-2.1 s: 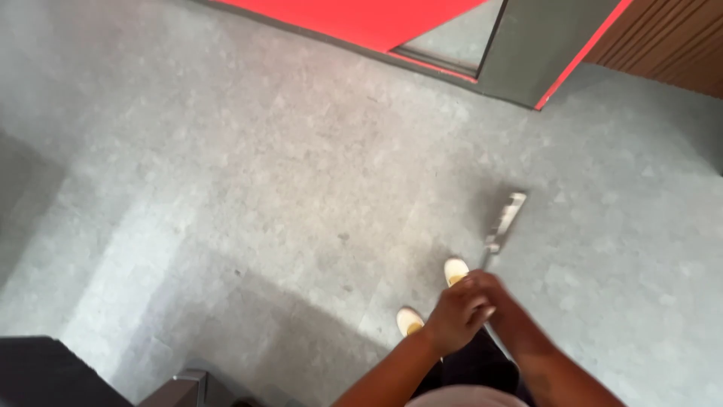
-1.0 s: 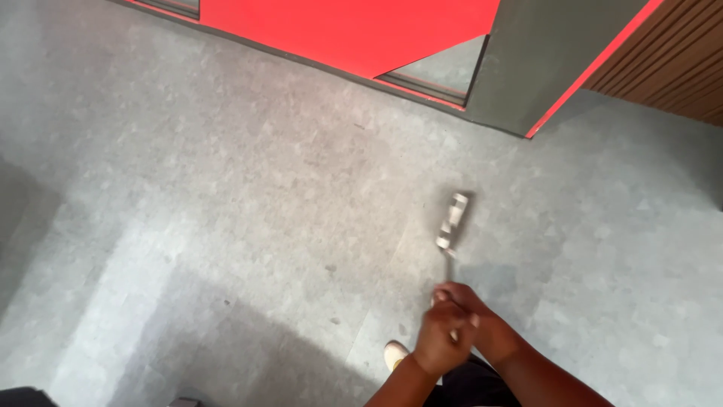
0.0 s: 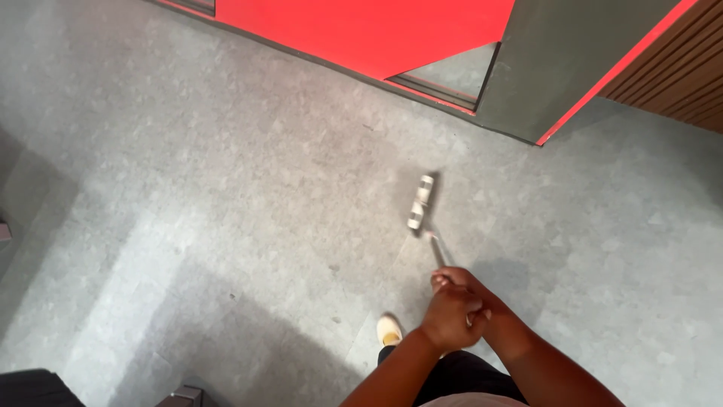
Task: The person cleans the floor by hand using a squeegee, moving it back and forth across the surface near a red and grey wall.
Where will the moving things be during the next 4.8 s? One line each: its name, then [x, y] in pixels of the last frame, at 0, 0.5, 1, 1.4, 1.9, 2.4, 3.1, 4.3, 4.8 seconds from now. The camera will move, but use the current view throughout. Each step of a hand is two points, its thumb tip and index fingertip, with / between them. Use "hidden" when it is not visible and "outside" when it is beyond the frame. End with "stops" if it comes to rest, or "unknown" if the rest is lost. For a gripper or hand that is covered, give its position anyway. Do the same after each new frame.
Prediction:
long-handled floor squeegee with white head: [432, 236] [506, 241] [377, 203] [469, 219] [402, 177] [514, 186] [447, 189] [382, 242] [332, 224]
left hand: [488, 315]/[471, 323] [510, 340]/[484, 331] [426, 282]/[413, 284] [443, 304]/[424, 303] [456, 254]/[442, 256] [507, 245]/[495, 246] [453, 283]/[441, 274] [356, 288]/[343, 287] [342, 333]/[326, 327]
right hand: [445, 274]/[443, 280] [493, 280]/[481, 282] [411, 257]/[396, 247] [451, 261]/[450, 271] [430, 234]/[422, 219] [491, 217]/[487, 225] [448, 237]/[436, 226] [347, 254]/[341, 251] [345, 289]/[341, 270]

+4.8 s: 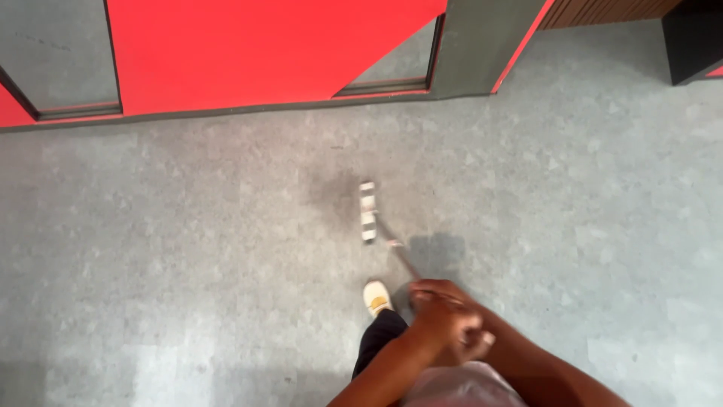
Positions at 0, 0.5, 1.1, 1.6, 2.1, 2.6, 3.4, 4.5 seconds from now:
long-handled floor squeegee with white head: [394, 244] [417, 276] [383, 289] [322, 310] [393, 339] [291, 345] [296, 384] [248, 343]
left hand: [484, 340]/[462, 343] [436, 365]/[418, 368] outside [367, 393]/[358, 395] outside outside outside outside
right hand: [437, 301]/[419, 286] [408, 325]/[404, 319] [414, 349]/[405, 339] [352, 358]/[343, 343] [400, 371]/[399, 379] [300, 390]/[294, 378] outside [240, 379]/[239, 383]

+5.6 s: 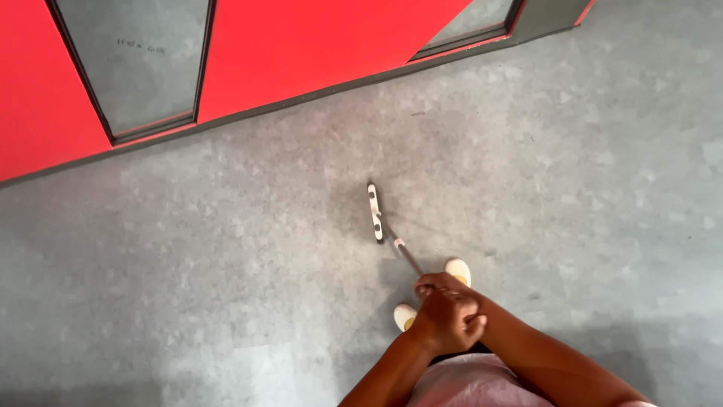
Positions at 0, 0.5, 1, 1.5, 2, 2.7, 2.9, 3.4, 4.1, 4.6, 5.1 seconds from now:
long-handled floor squeegee with white head: [399, 243] [509, 200] [420, 190] [475, 178] [385, 166] [383, 135] [420, 111] [446, 107] [484, 64] [356, 106] [405, 114]
left hand: [483, 320]/[463, 327] [539, 288]/[523, 291] [516, 265]/[497, 269] [515, 246]/[501, 249] [471, 270]/[453, 255] [453, 178]/[430, 191] [514, 183]/[490, 183] [498, 157]/[480, 166] [519, 116]/[506, 121] [423, 141]/[409, 147] [425, 164]/[409, 169]
right hand: [427, 286]/[418, 286] [498, 250]/[503, 257] [474, 230]/[455, 235] [474, 223]/[480, 231] [431, 219]/[421, 215] [422, 178]/[402, 181] [476, 144]/[451, 152] [448, 166]/[454, 168] [483, 120]/[489, 125] [379, 151]/[385, 153] [408, 169]/[414, 173]

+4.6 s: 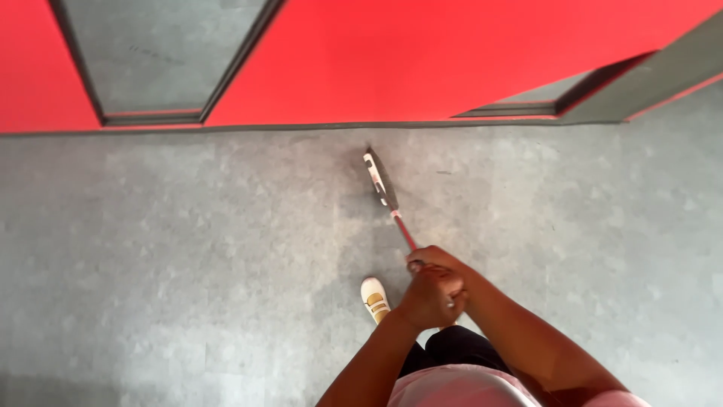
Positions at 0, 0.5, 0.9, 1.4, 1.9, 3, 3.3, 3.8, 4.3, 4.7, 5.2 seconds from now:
long-handled floor squeegee with white head: [395, 214] [445, 230] [337, 244] [412, 269] [345, 266] [320, 297] [359, 331] [279, 317] [349, 387] [279, 364] [342, 402]
left hand: [468, 297]/[451, 302] [465, 323]/[446, 324] [403, 315]/[390, 321] [427, 364]/[408, 362] [428, 346]/[417, 346] outside/[356, 404] outside outside outside outside outside
right hand: [408, 256]/[414, 262] [431, 272]/[437, 281] [367, 282]/[364, 288] [416, 306]/[411, 299] [384, 304]/[373, 300] [358, 329]/[353, 322] [358, 343]/[357, 335] [318, 351]/[317, 342] [346, 392]/[344, 378] [327, 386]/[316, 377] outside/[340, 403]

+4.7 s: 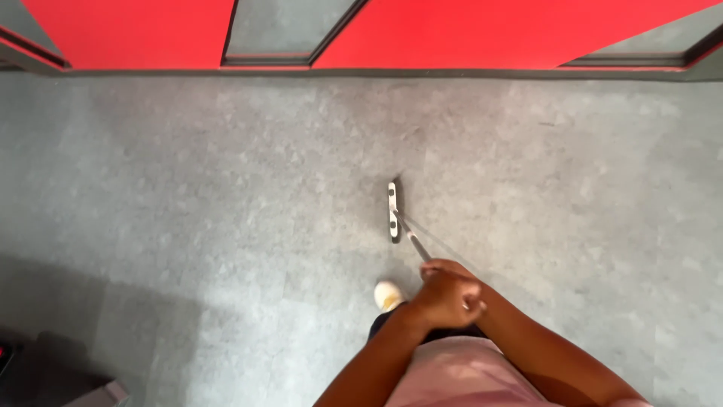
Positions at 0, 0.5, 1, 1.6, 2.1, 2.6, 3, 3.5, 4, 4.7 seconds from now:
long-handled floor squeegee with white head: [411, 235] [470, 281] [369, 260] [370, 311] [403, 319] [351, 323] [325, 311] [334, 362] [298, 335] [277, 298]
left hand: [485, 311]/[472, 309] [468, 353]/[447, 347] [404, 364]/[400, 355] [376, 402]/[369, 398] outside outside outside outside outside [268, 387]/[255, 386]
right hand: [449, 271]/[435, 266] [457, 308]/[449, 304] [390, 305]/[386, 307] [384, 333]/[378, 337] [409, 365]/[408, 367] [351, 356]/[351, 359] [345, 361]/[344, 362] [339, 402]/[341, 391] [323, 394]/[315, 387] [282, 322]/[285, 333]

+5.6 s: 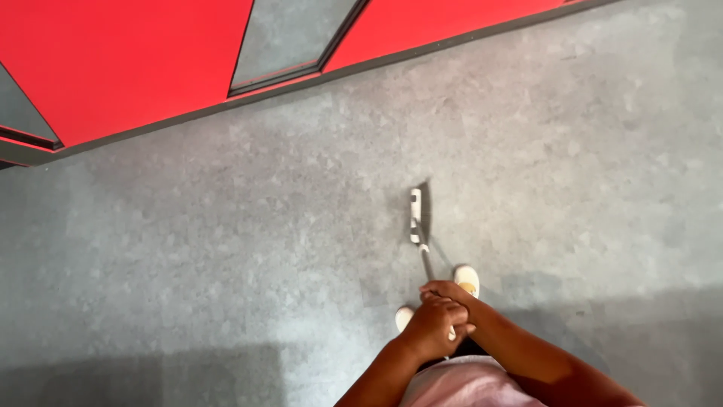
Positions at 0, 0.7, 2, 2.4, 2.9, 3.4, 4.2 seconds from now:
long-handled floor squeegee with white head: [424, 248] [520, 209] [407, 152] [495, 127] [421, 137] [509, 101] [500, 64]
left hand: [473, 328]/[461, 327] [549, 287]/[536, 283] [467, 220]/[446, 224] [490, 178]/[482, 183] [451, 192]/[451, 199] [502, 154]/[501, 159] [494, 122]/[493, 129]
right hand: [422, 285]/[423, 294] [494, 249]/[499, 258] [413, 200]/[416, 208] [472, 167]/[476, 172] [424, 185]/[428, 188] [486, 144]/[485, 148] [479, 120]/[480, 123]

